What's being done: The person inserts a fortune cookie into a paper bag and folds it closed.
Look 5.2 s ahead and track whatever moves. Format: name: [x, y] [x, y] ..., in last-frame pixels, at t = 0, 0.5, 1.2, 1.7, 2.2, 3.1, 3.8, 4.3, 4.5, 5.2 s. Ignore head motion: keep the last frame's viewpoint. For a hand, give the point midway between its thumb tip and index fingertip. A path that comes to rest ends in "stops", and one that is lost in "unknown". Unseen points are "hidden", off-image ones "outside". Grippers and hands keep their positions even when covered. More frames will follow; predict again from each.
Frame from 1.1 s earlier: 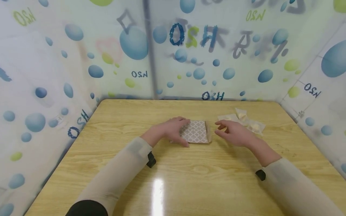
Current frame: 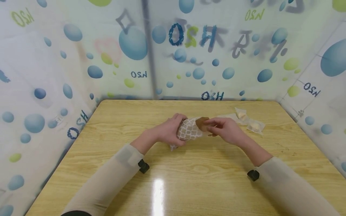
wrapped fortune cookie: [255, 126] [255, 126] [255, 126] [255, 126] [255, 126] [253, 129] [222, 123] [207, 123] [204, 123] [199, 124]
right hand: [203, 126] [201, 124] [201, 125] [224, 122] [255, 122] [251, 126] [222, 119] [207, 119] [205, 118] [205, 121]

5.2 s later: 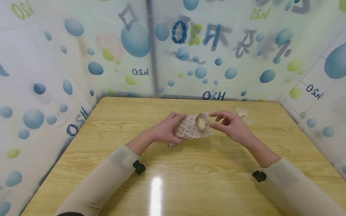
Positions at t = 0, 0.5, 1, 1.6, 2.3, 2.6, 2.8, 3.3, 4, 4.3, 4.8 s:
wrapped fortune cookie: [243, 115] [243, 115] [243, 115] [243, 115] [245, 117] [249, 119] [251, 121] [253, 122] [221, 126] [212, 127] [209, 125]
right hand: [207, 121] [203, 125] [202, 126] [235, 112] [240, 117] [245, 118] [246, 120] [249, 118] [217, 122] [209, 123] [207, 121]

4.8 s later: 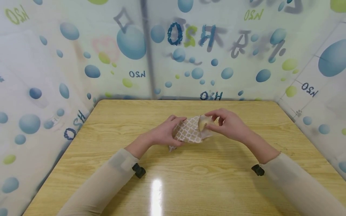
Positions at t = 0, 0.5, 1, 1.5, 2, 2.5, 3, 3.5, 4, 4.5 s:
wrapped fortune cookie: [204, 125] [203, 125] [202, 126] [201, 127] [202, 127] [199, 128] stops
wrapped fortune cookie: [227, 120] [227, 120] [227, 120] [227, 120] [227, 120] [227, 120] [227, 120] [224, 126] [226, 128] [223, 123]
right hand: [204, 121] [201, 123] [207, 121] [202, 124] [199, 126] [209, 118] [225, 116] [222, 122] [222, 126] [222, 118]

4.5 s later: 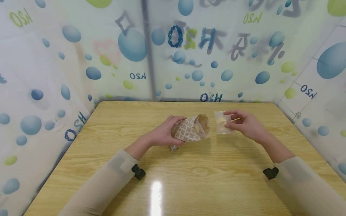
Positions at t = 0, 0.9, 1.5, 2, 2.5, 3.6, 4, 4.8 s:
wrapped fortune cookie: [223, 123] [209, 127] [205, 127] [202, 128] [200, 128] [198, 121] [198, 121] [198, 125]
left hand: [182, 131] [184, 132] [184, 132] [183, 131] [183, 131] [189, 119] [186, 119] [186, 126]
right hand: [222, 119] [206, 122] [201, 122] [205, 122] [201, 124] [199, 121] [202, 118] [200, 127]

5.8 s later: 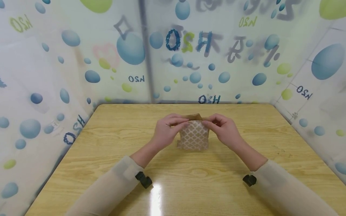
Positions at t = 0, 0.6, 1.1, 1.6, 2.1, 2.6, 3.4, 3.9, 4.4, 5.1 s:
patterned paper bag: [194, 134] [194, 137] [193, 134] [193, 143] [193, 148] [195, 149] [193, 154] [191, 151] [192, 149] [193, 144]
left hand: [185, 123] [187, 126] [185, 124] [185, 125] [188, 127] [190, 131] [190, 133] [185, 130] [182, 129] [180, 124]
right hand: [201, 123] [198, 127] [198, 126] [199, 127] [199, 132] [196, 132] [194, 134] [198, 131] [199, 130] [202, 126]

